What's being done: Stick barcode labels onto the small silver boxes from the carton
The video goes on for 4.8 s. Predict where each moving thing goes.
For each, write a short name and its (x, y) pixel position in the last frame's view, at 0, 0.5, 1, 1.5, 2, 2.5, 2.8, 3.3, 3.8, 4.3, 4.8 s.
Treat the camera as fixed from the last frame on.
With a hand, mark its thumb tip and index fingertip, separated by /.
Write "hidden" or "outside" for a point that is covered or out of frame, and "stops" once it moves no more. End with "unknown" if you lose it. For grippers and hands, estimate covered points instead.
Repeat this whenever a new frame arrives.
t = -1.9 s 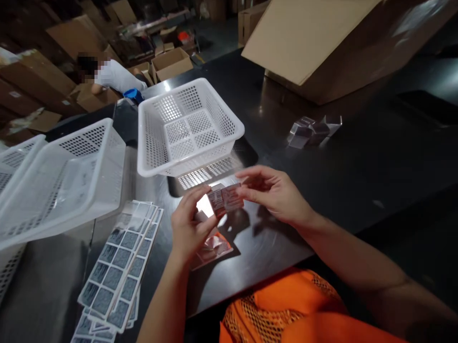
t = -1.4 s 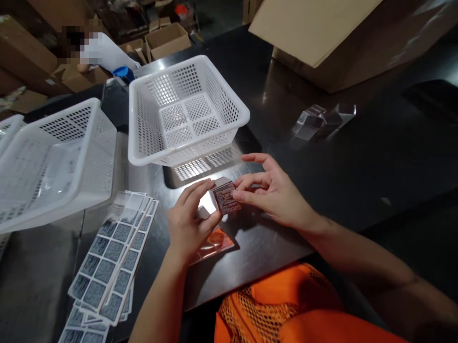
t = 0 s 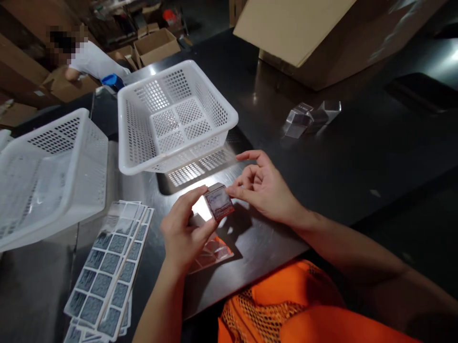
small silver box: (218, 201) (228, 182) (200, 200) (186, 193) (161, 189) (209, 206) (208, 201) (212, 202) stops
square barcode label: hidden hidden hidden hidden hidden (226, 197) (220, 185) (220, 203) stops
partly used label sheet: (211, 252) (211, 252) (211, 252) (206, 242) (192, 240) (188, 267) (190, 268) (213, 266) stops
left hand: (214, 210)/(206, 189) (201, 196)/(197, 184) (211, 201)/(203, 188) (198, 195)/(182, 180) (174, 186)/(160, 178) (206, 207)/(205, 180) (197, 199)/(202, 178) (226, 213)/(206, 188) (228, 214)/(211, 189) stops
right hand: (224, 187)/(236, 160) (220, 189)/(228, 160) (210, 199)/(219, 174) (214, 224)/(201, 213) (219, 256)/(206, 256) (231, 196)/(238, 186) (228, 185)/(232, 178) (223, 198)/(226, 163) (221, 202)/(225, 166) stops

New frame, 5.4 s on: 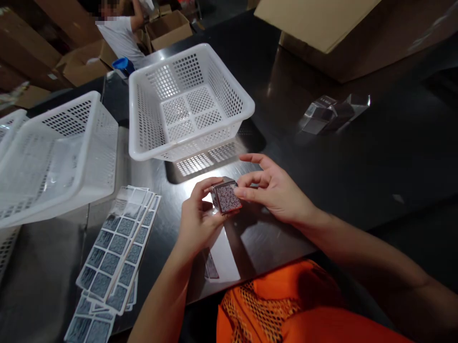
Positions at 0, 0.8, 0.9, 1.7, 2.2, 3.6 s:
small silver box: (226, 195) (218, 196) (261, 170) (303, 138) stops
square barcode label: (228, 198) (224, 202) (266, 176) hidden hidden hidden
partly used label sheet: (220, 257) (220, 257) (220, 257) (197, 218) (207, 233) (225, 218)
empty white perforated basket: (189, 104) (189, 104) (189, 104) (189, 104) (167, 104) (79, 52)
white basket with plastic bag: (50, 160) (50, 160) (50, 160) (50, 160) (50, 160) outside
left hand: (239, 208)/(222, 181) (236, 210)/(217, 179) (222, 195)/(213, 178) (186, 188)/(183, 173) (199, 190)/(191, 205) (203, 195)/(207, 196)
right hand: (232, 192)/(237, 160) (222, 214)/(212, 174) (259, 179)/(254, 153) (212, 205)/(209, 186) (210, 122)/(208, 121) (54, 197)/(56, 201)

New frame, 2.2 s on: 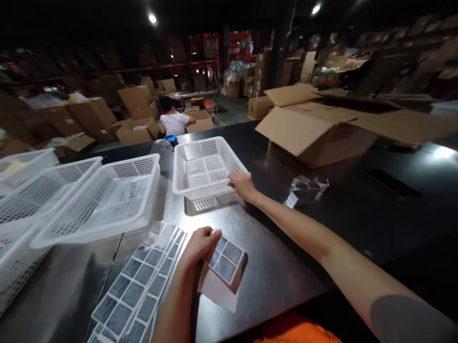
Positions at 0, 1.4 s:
partly used label sheet: (224, 268) (236, 260)
empty white perforated basket: (208, 169) (173, 142)
white basket with plastic bag: (107, 200) (117, 200)
right hand: (229, 181)/(228, 180) (120, 218)/(120, 221)

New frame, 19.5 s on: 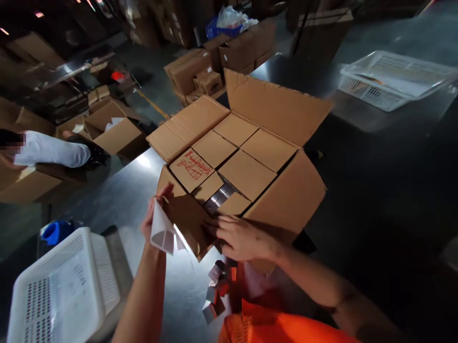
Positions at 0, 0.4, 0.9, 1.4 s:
partly used label sheet: hidden (160, 210) (156, 199) outside
small carton of silver boxes: (216, 202) (213, 200) (213, 204) (147, 275)
right hand: (220, 241)/(204, 225) (232, 212)/(230, 207) (242, 205)/(241, 215) (203, 287)/(196, 307)

